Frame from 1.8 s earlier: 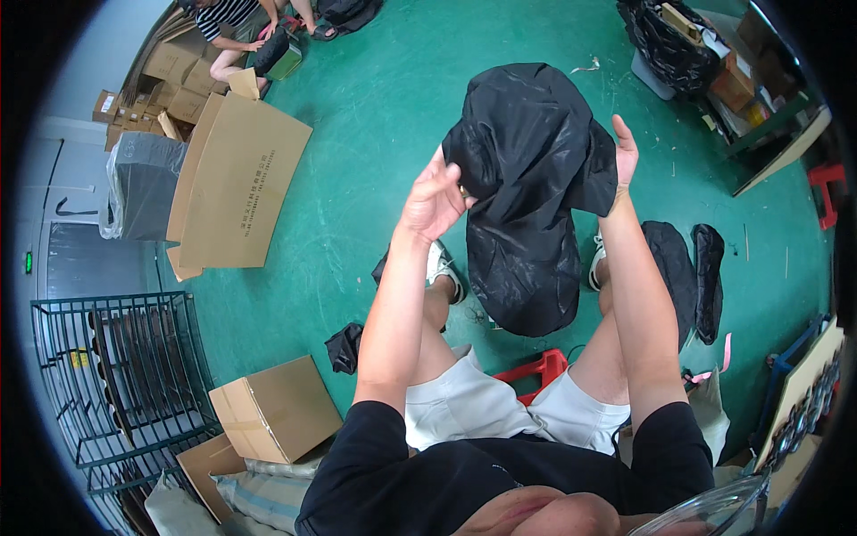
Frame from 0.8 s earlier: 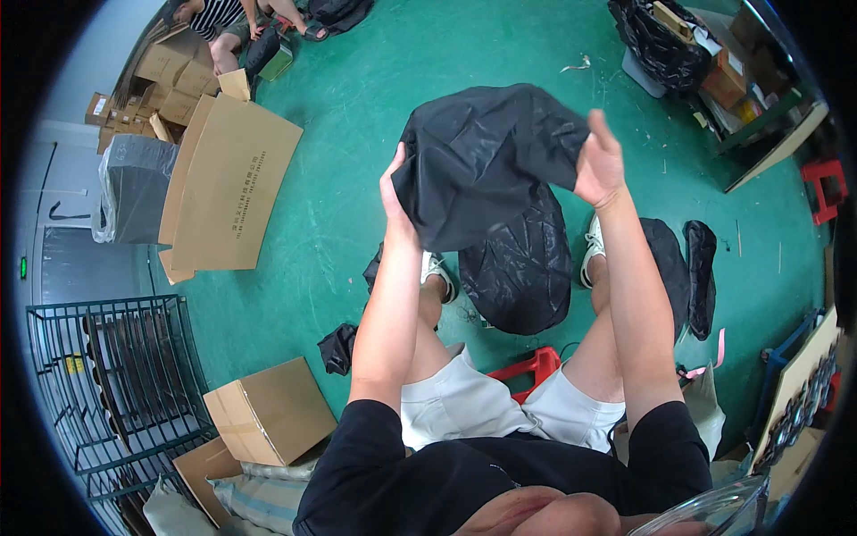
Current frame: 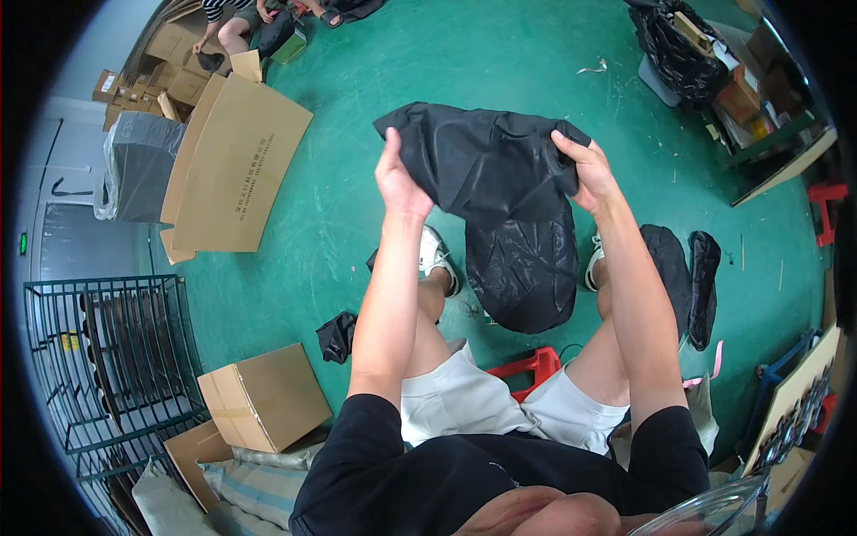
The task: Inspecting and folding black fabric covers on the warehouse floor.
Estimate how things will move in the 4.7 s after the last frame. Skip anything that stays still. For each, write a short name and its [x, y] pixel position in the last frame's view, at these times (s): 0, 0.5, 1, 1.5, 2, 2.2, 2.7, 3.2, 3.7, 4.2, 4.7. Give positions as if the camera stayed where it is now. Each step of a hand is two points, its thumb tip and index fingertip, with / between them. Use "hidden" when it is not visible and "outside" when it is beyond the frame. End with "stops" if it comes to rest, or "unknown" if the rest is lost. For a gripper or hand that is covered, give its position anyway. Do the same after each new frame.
black fabric cover: [485, 158] [485, 151] [490, 151] [526, 141] [547, 163] [553, 168] [554, 178] [551, 182] [548, 194] [545, 177] [544, 178]
left hand: [391, 129]/[423, 115] [408, 133]/[408, 120] [443, 137]/[434, 128] [342, 172]/[328, 147] unknown
right hand: [556, 129]/[544, 133] [564, 121]/[548, 126] [555, 130]/[527, 131] [563, 125]/[541, 125] [582, 141]/[563, 139] [584, 148]/[564, 146] [587, 159]/[568, 159] [583, 164]/[565, 165] [580, 173]/[560, 171] [579, 159]/[561, 160] [587, 152]/[567, 151]

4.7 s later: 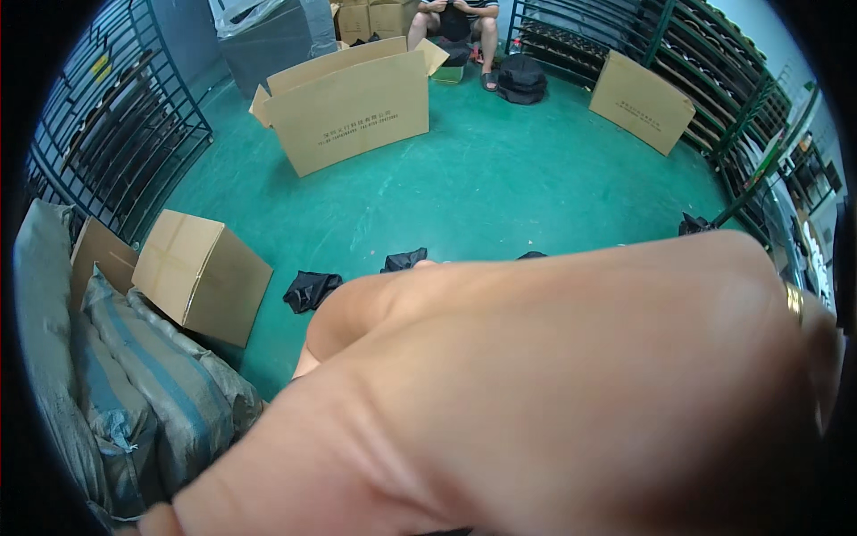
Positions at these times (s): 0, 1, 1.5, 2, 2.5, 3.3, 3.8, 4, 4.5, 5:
black fabric cover: [578, 272] [579, 270] [593, 244] [573, 236] [562, 237] [578, 240] [579, 243] [579, 258] [596, 260] [561, 255]
left hand: [550, 370]/[721, 291] [565, 245]/[568, 279] [586, 240]/[587, 252] [562, 223]/[571, 238] [554, 227]/[568, 225] [556, 212]/[560, 212] [557, 224]/[567, 224] [551, 247]/[565, 241] [512, 290]/[519, 268] [526, 214]/[545, 218]
right hand: [606, 278]/[594, 272] [610, 268]/[593, 254] [629, 255]/[616, 239] [613, 251]/[602, 236] [608, 255]/[588, 243] [604, 258]/[601, 248] [606, 259]/[604, 248] [637, 271]/[608, 245] [623, 284]/[616, 267] [617, 294]/[601, 263]

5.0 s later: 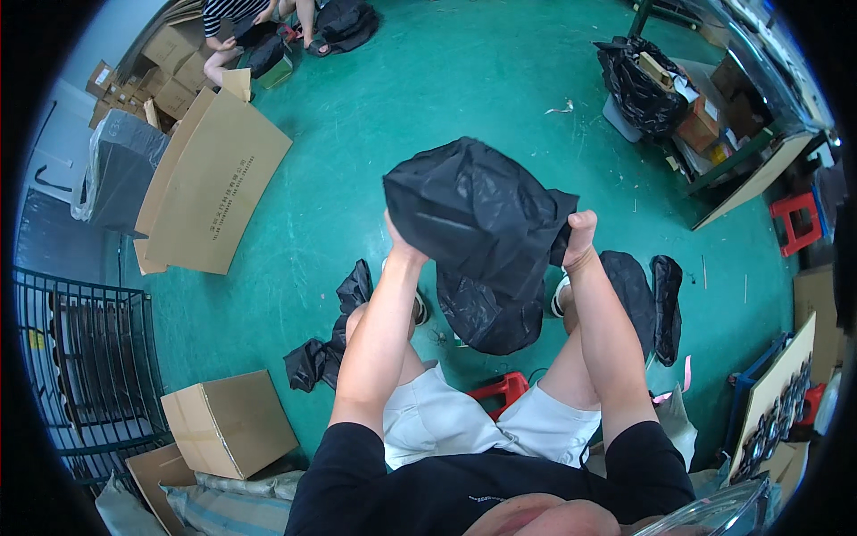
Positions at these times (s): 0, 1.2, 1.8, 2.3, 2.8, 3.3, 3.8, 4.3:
black fabric cover: [475, 212] [510, 239] [508, 230] [509, 224] [506, 238] [515, 230] [508, 223] [529, 224]
left hand: [407, 187]/[432, 174] [476, 259]/[499, 227] [493, 250]/[502, 234] [493, 250]/[503, 231] [487, 226]/[499, 222] [476, 242]/[501, 207] [438, 190]/[464, 186] [431, 219]/[470, 198]
right hand: [572, 220]/[530, 191] [548, 190]/[537, 188] [536, 217]/[518, 198] [541, 208]/[517, 187] [542, 207]/[515, 192] [569, 206]/[541, 177] [613, 194]/[565, 177] [624, 174]/[581, 163]

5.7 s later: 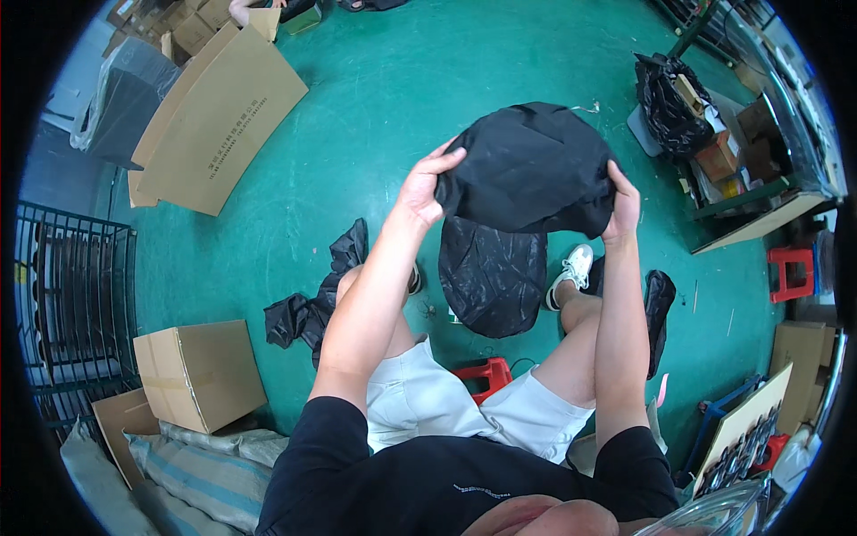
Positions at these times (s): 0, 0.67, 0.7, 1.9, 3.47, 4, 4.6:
black fabric cover: [528, 169] [524, 170] [521, 173] [525, 179] [500, 162] [492, 241] [497, 236]
left hand: [463, 150]/[478, 139] [459, 156]/[453, 130] [459, 154]/[452, 129] [471, 152]/[445, 123] [475, 178]/[436, 154] [469, 283]/[435, 271] [446, 262]/[449, 273]
right hand: [614, 163]/[589, 153] [602, 170]/[578, 165] [592, 171]/[572, 170] [618, 160]/[578, 148] [548, 173]/[546, 170] [531, 271]/[541, 276] [542, 258]/[548, 256]

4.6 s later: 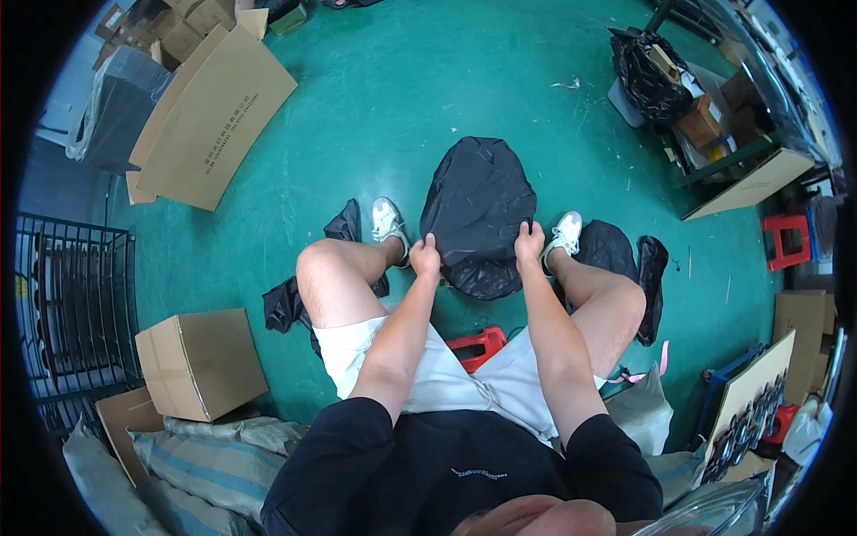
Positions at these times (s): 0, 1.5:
left hand: [430, 232]/[434, 244] [448, 229]/[425, 217]
right hand: [524, 222]/[531, 221] [514, 262]/[523, 269]

